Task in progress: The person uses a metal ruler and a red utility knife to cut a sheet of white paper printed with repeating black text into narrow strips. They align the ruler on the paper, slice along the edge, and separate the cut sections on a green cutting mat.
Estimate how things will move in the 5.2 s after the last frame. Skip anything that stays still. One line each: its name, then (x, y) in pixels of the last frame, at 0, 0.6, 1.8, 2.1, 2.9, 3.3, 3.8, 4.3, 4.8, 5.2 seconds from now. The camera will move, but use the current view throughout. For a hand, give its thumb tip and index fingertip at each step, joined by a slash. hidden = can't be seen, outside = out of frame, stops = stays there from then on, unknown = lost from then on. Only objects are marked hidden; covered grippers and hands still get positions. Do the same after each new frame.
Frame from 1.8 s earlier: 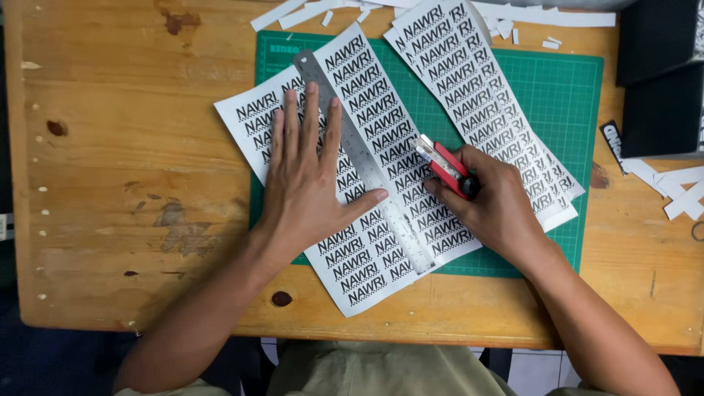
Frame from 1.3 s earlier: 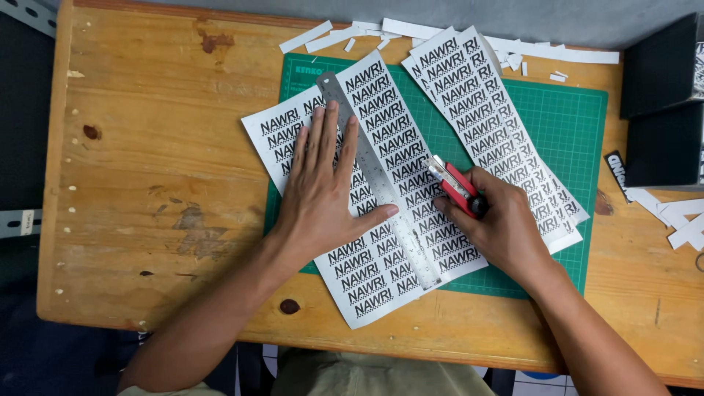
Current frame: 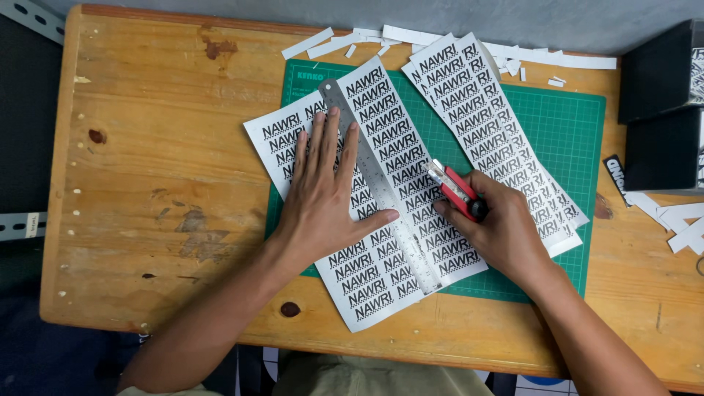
red utility knife: (458, 190) (456, 190) (452, 191) (441, 208) (431, 210) (429, 210) stops
right hand: (437, 207)/(460, 208) (437, 207)/(462, 210) (436, 208)/(463, 209) (430, 237)/(457, 219) (419, 242)/(449, 217) (417, 243)/(449, 217) (415, 244)/(445, 216) stops

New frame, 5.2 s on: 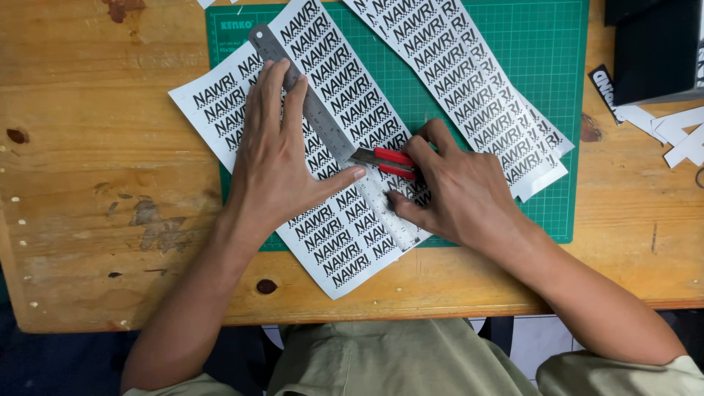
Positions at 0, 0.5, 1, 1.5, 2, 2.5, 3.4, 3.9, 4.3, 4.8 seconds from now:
red utility knife: (394, 163) (408, 152) (414, 94) (306, 47) (289, 44) (290, 56) (336, 122) (343, 128) stops
left hand: (365, 167)/(305, 78) (354, 155)/(304, 76) (359, 162)/(299, 73) (355, 165)/(297, 84) (356, 162)/(297, 84) (351, 161)/(295, 83) (356, 164)/(294, 82) (360, 164)/(295, 82) (358, 161)/(295, 78) (365, 167)/(297, 81)
right hand: (391, 197)/(415, 161) (402, 176)/(426, 155) (412, 137)/(412, 81) (314, 72)/(298, 10) (310, 72)/(278, 12) (311, 90)/(281, 28) (364, 154)/(327, 91) (372, 154)/(335, 101) (363, 148)/(335, 94) (362, 164)/(336, 95)

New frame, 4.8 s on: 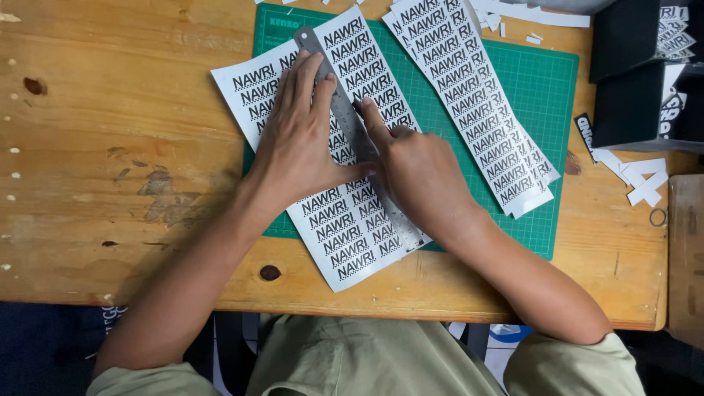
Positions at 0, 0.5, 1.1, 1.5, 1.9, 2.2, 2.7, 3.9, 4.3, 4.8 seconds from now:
metal ruler: (359, 139) (355, 142) (356, 154) (374, 174) (373, 172) (373, 168) (373, 167) (362, 155) stops
red utility knife: (370, 130) (386, 177) (399, 197) (400, 196) (432, 178) (442, 142) (444, 131) (421, 99) (423, 100) (399, 165)
white sheet printed with NAWRI: (339, 147) (339, 147) (339, 147) (339, 147) (339, 147) (339, 147) (347, 147) (325, 116) (326, 118) (318, 117)
left hand: (382, 169)/(335, 81) (384, 171)/(333, 78) (374, 185)/(332, 97) (398, 200)/(350, 109) (401, 201)/(350, 105) (398, 195)/(350, 98) (392, 196)/(347, 102) (394, 195)/(342, 88) (386, 196)/(343, 99) (384, 196)/(342, 98)
right hand: (377, 168)/(366, 100) (391, 199)/(389, 147) (424, 221)/(401, 170) (407, 216)/(400, 166) (438, 205)/(441, 137) (421, 163)/(441, 117) (418, 158)/(445, 95) (397, 126)/(422, 68) (397, 124)/(425, 66) (400, 179)/(393, 132)

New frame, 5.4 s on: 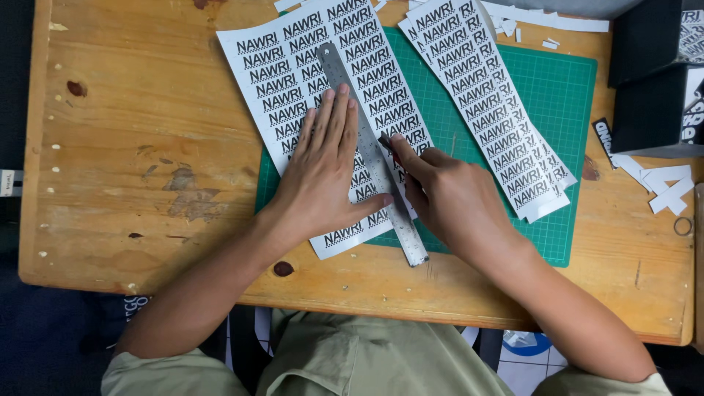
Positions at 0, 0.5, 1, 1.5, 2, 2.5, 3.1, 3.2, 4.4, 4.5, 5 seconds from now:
red utility knife: (400, 163) (398, 159) (396, 159) (395, 157) (395, 158) (391, 163) (399, 199) (404, 217) (437, 127) (439, 122) (567, 102)
white sheet printed with NAWRI: (333, 118) (333, 118) (333, 118) (333, 118) (333, 118) (333, 118) (333, 118) (333, 118) (312, 135) (310, 136) (318, 133)
narrow paper strip printed with NAWRI: hidden hidden hidden hidden hidden hidden hidden hidden (391, 101) (394, 101) (500, 86)
left hand: (394, 198)/(355, 99) (401, 200)/(356, 101) (401, 200)/(356, 102) (399, 198)/(356, 101) (401, 198)/(355, 101) (397, 200)/(356, 100) (399, 198)/(356, 101) (397, 198)/(355, 102) (392, 207)/(381, 114) stops
right hand: (406, 180)/(391, 135) (413, 173)/(388, 134) (413, 176)/(387, 131) (411, 177)/(386, 132) (407, 176)/(385, 133) (399, 189)/(389, 137) (402, 214)/(401, 173) (421, 236)/(409, 193) (420, 149)/(443, 127) (420, 146)/(438, 128) (540, 125)/(573, 110)

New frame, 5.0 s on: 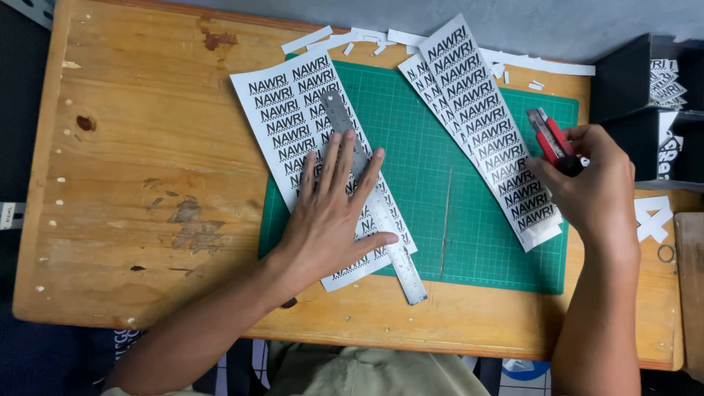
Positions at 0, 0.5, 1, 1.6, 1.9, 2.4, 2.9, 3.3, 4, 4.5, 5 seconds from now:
metal ruler: (374, 197) (398, 197) (390, 198) (376, 185) (386, 196) (370, 186) (368, 177) stops
red utility knife: (553, 142) (442, 187) (427, 192) (420, 203) (419, 203) (420, 203) (421, 193) stops
white sheet printed with NAWRI: (323, 171) (347, 170) (363, 177) (358, 171) (375, 187) (376, 188) (375, 180) (374, 178) (374, 176) stops
narrow paper strip printed with NAWRI: (493, 128) (483, 139) stops
left hand: (399, 239)/(382, 150) (381, 229)/(372, 141) (394, 218)/(358, 157) (379, 193)/(338, 117) (382, 191)/(345, 123) (378, 187)/(339, 112) (374, 178)/(338, 98) (375, 175)/(341, 95) stops
right hand: (530, 162)/(559, 149) (430, 206)/(447, 181) (414, 208)/(433, 185) (406, 219)/(420, 180) (410, 218)/(417, 183) (413, 219)/(414, 175) (413, 207)/(421, 173) (409, 210)/(414, 171) (410, 210)/(418, 176) stops

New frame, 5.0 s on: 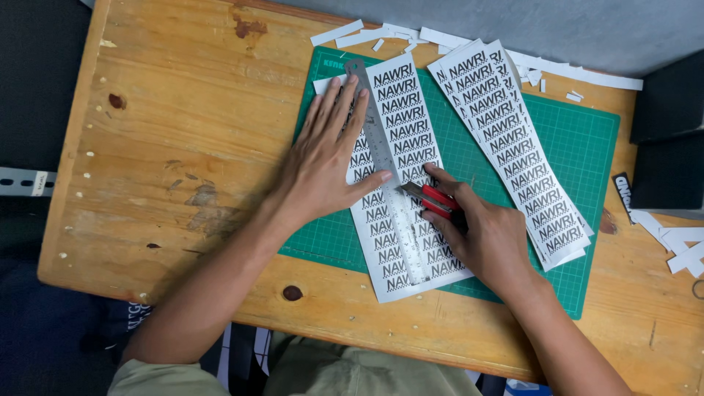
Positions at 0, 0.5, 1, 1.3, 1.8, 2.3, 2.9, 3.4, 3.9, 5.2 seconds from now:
left hand: (394, 172)/(367, 90) (402, 199)/(373, 105) (402, 199)/(373, 106) (401, 199)/(374, 105) (401, 199)/(374, 104) (401, 198)/(373, 104) (401, 200)/(375, 106) (402, 203)/(378, 109) (403, 197)/(375, 101) (404, 196)/(376, 100)
right hand: (427, 215)/(438, 180) (427, 213)/(435, 175) (427, 212)/(438, 178) (427, 213)/(437, 177) (427, 214)/(435, 175) (427, 213)/(436, 176) (426, 214)/(435, 177) (425, 212)/(434, 174) (428, 203)/(436, 164) (428, 204)/(438, 168)

